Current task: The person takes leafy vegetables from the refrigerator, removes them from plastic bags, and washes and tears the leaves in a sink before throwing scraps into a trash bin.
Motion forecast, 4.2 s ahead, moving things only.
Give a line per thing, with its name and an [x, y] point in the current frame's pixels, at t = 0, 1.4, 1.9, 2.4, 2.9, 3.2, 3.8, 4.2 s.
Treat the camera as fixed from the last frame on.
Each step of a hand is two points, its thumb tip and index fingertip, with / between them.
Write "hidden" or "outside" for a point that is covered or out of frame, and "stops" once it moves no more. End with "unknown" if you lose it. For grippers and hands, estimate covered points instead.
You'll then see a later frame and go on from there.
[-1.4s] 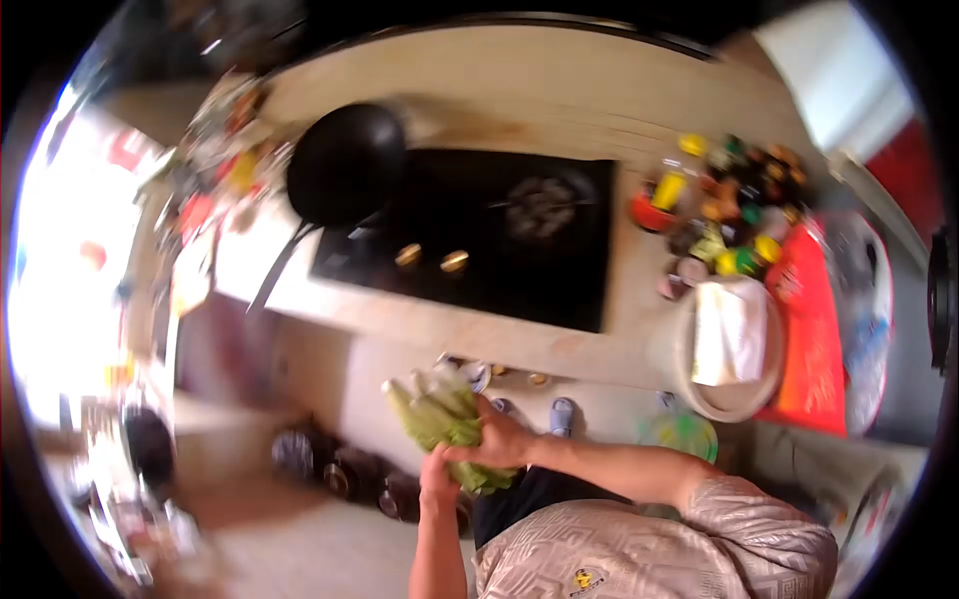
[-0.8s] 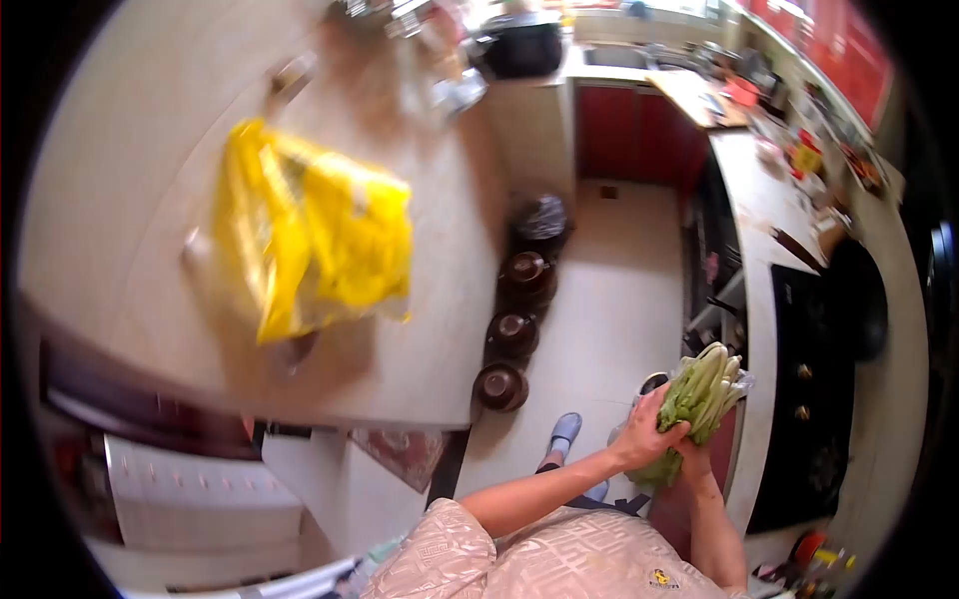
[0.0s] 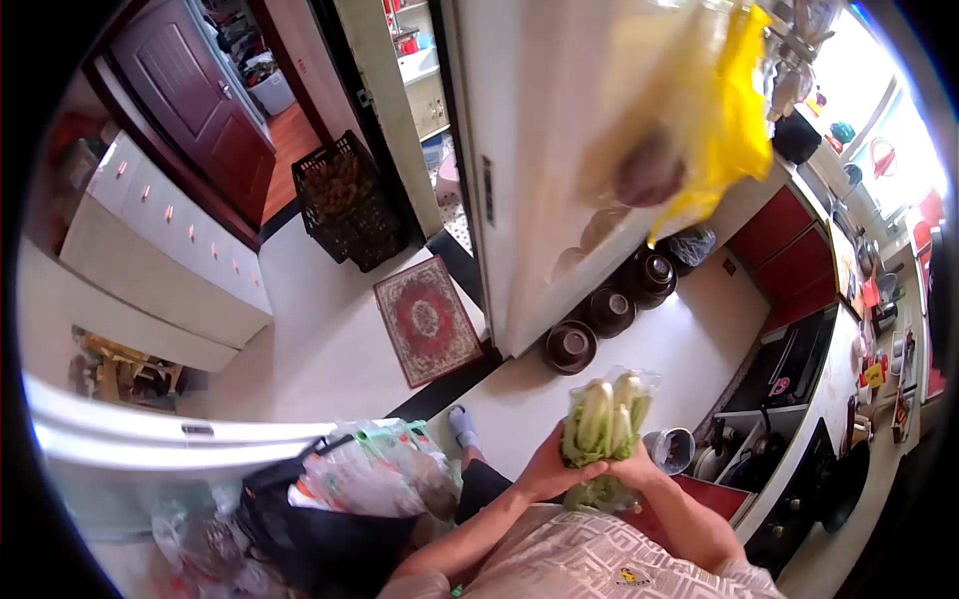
bunch of leafy green vegetables: [602, 431] [357, 287] [361, 244] [392, 193] [477, 173] [495, 163] [494, 147] [466, 125]
clear plastic bag: [635, 385] [389, 294] [399, 225] [420, 184] [493, 170] [508, 164] [511, 147] [484, 119]
left hand: [603, 465]/[587, 418] [347, 284]/[356, 273] [357, 260]/[365, 238] [387, 205]/[396, 185] [465, 173]/[464, 167] [484, 160]/[481, 156] [490, 148]/[486, 143] [466, 130]/[463, 120]
right hand: [591, 466]/[591, 430] [424, 325]/[431, 303] [473, 308]/[483, 312] [569, 162]/[566, 166] [697, 98]/[701, 99] [702, 108]/[705, 110] [661, 92]/[668, 93] [557, 159]/[563, 167]

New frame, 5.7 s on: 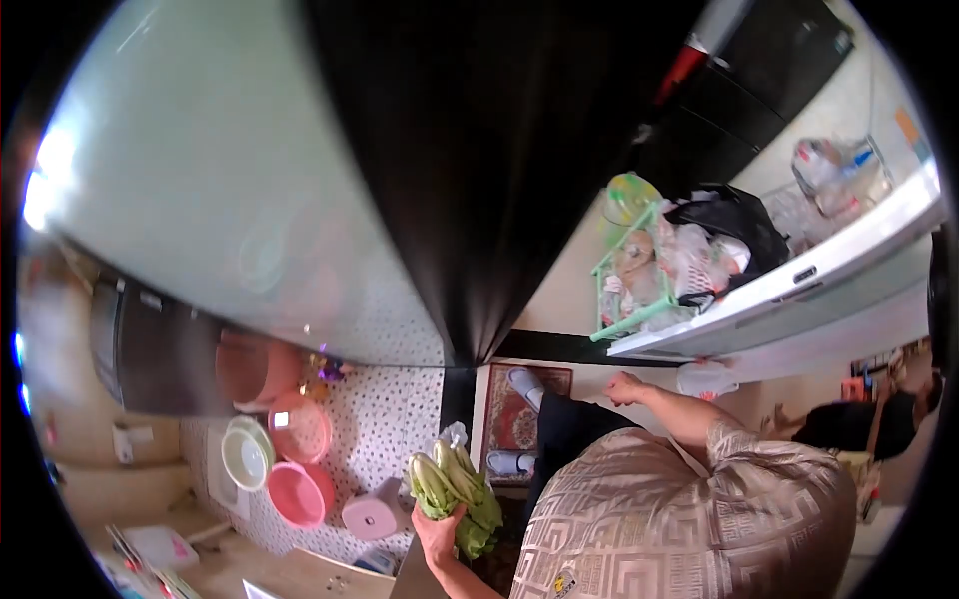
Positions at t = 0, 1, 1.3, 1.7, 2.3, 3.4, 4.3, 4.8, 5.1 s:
bunch of leafy green vegetables: [454, 494] [512, 173] [443, 163] [370, 117] [287, 133] [251, 121] [180, 108] [184, 121] [184, 124]
clear plastic bag: [454, 440] [549, 185] [475, 159] [403, 107] [311, 118] [271, 110] [197, 93] [196, 99] [199, 101]
left hand: [461, 501]/[440, 486] [497, 164]/[507, 167] [427, 159]/[436, 157] [357, 115]/[364, 116] [275, 134]/[284, 139] [243, 119]/[249, 131] [173, 112]/[179, 108] [174, 125]/[182, 127] [175, 132]/[180, 128]
right hand: [605, 393]/[612, 399] [594, 182]/[592, 190] [577, 141]/[577, 148] [457, 93]/[460, 99] [343, 107]/[347, 109] [331, 116]/[340, 114] [206, 85]/[206, 89] [183, 102]/[181, 104] [189, 103]/[189, 106]

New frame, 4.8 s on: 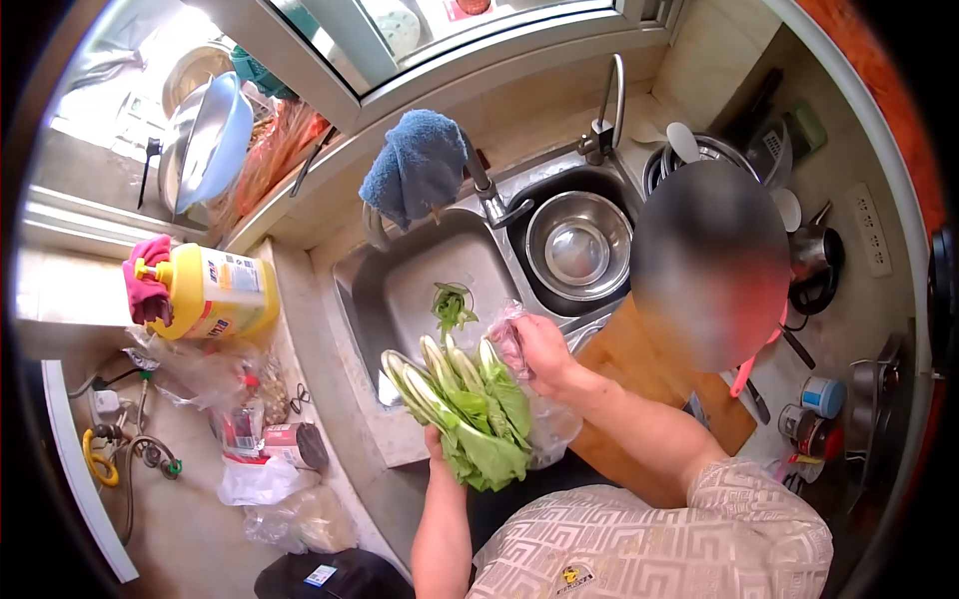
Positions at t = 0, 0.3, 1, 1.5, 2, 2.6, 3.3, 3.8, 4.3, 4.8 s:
bunch of leafy green vegetables: [468, 413] [468, 378] [444, 366] [440, 348] [419, 364] [424, 325] stops
clear plastic bag: [542, 407] [547, 411] [521, 431] [521, 418] [483, 382] [478, 370] [472, 367] [467, 364] [493, 356] [484, 372]
left hand: [428, 426]/[457, 389] [428, 391]/[453, 364] [418, 382]/[440, 340] [424, 380]/[432, 339] [403, 368]/[417, 348] [438, 344]/[428, 331] [459, 344]/[469, 342] [460, 380]/[457, 360] [425, 369]/[420, 350] [317, 314]/[318, 293]
right hand: [510, 314]/[498, 336] [527, 303]/[523, 320] [494, 320]/[466, 327] [486, 303]/[485, 313] [493, 298]/[483, 308] [489, 311]/[502, 327] [486, 336]/[472, 343] [484, 318]/[481, 315] [526, 320]/[518, 321] [563, 351]/[558, 341]

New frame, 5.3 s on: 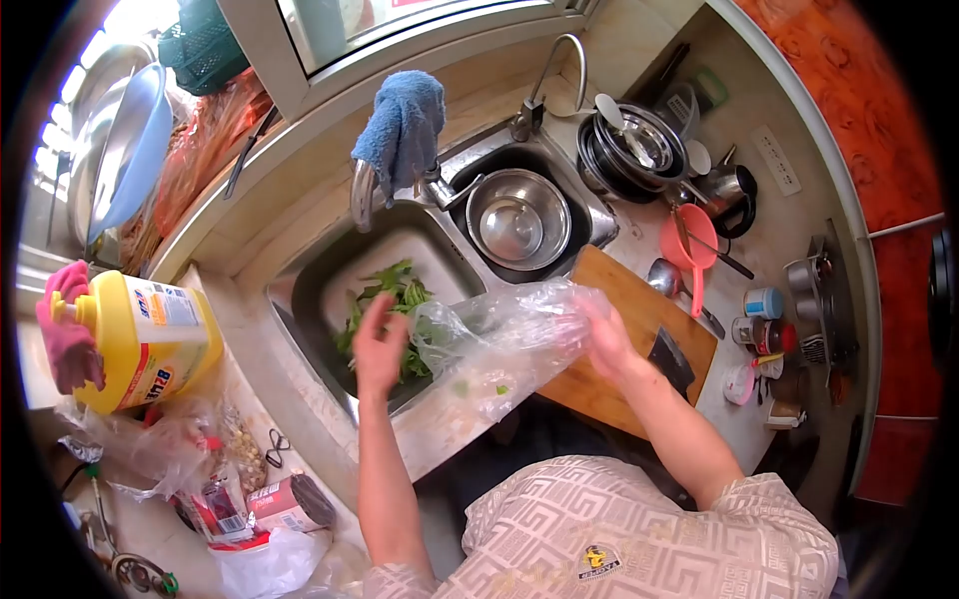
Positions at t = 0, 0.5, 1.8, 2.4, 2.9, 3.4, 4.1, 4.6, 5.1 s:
clear plastic bag: [502, 343] [484, 282] [548, 388] [699, 463] [671, 525] [666, 538] hidden hidden hidden
left hand: [409, 321]/[385, 295] [438, 364]/[455, 344] [542, 359]/[546, 333] [695, 434]/[680, 419] [694, 531]/[709, 518] [673, 526]/[672, 515] [659, 526]/[653, 519] [586, 510]/[585, 508] [578, 495]/[577, 492]
right hand: [577, 298]/[565, 293] [557, 267]/[580, 225] [545, 376]/[533, 362] [715, 486]/[733, 452] [677, 524]/[674, 519] [676, 539]/[665, 546] [655, 532]/[649, 533] [620, 483]/[619, 485] [578, 440]/[582, 440]

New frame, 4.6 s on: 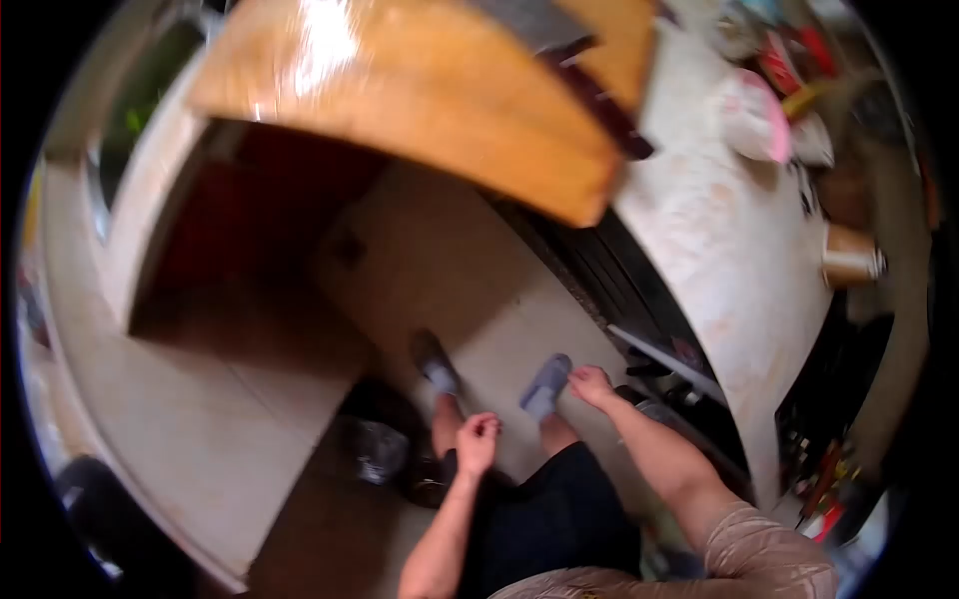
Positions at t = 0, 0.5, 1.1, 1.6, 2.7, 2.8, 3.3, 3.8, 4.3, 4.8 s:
left hand: [493, 420]/[495, 416] [498, 392]/[499, 388] [503, 393]/[505, 390] [505, 404]/[507, 403] [176, 368]/[184, 351] [162, 374]/[168, 360] [85, 120]/[97, 114] [107, 158]/[114, 160] [161, 48]/[170, 50] outside
right hand: [568, 375]/[569, 378] [522, 309]/[528, 309] [621, 398]/[622, 400] [642, 434]/[646, 433] [176, 247]/[194, 248] [130, 135]/[148, 144] unknown

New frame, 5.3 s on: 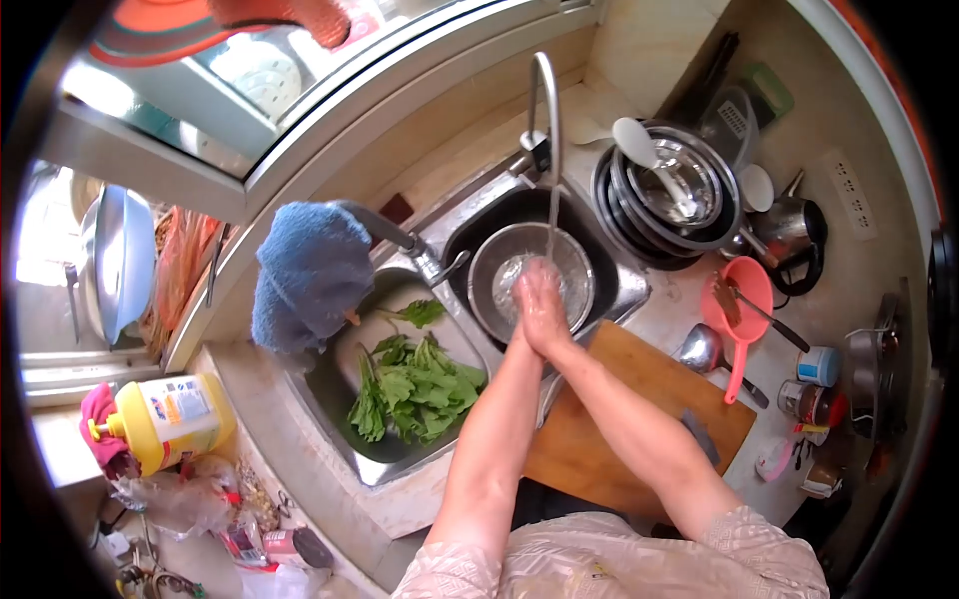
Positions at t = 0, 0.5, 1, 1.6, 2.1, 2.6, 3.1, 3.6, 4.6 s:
stainless steel bowl: [530, 282] [530, 282] [530, 282] [523, 274] [536, 318] [532, 277] stops
single leafy green stalk: hidden hidden [394, 336] [436, 370] [398, 385] [419, 402] [489, 377] [444, 378] [434, 398]
left hand: [534, 264]/[549, 268] [385, 320]/[386, 327] [378, 316]/[375, 311] [417, 354]/[417, 334] [374, 377]/[377, 354] [399, 392]/[402, 374] [469, 359]/[471, 342] [429, 386]/[423, 371] [413, 402]/[399, 375]
right hand: [516, 281]/[532, 268] [546, 304]/[532, 311] [544, 316]/[543, 309] [578, 276]/[589, 262] [599, 296]/[603, 292] [583, 288]/[588, 265] [508, 320]/[506, 314] [455, 368]/[459, 368] [405, 391]/[406, 386]

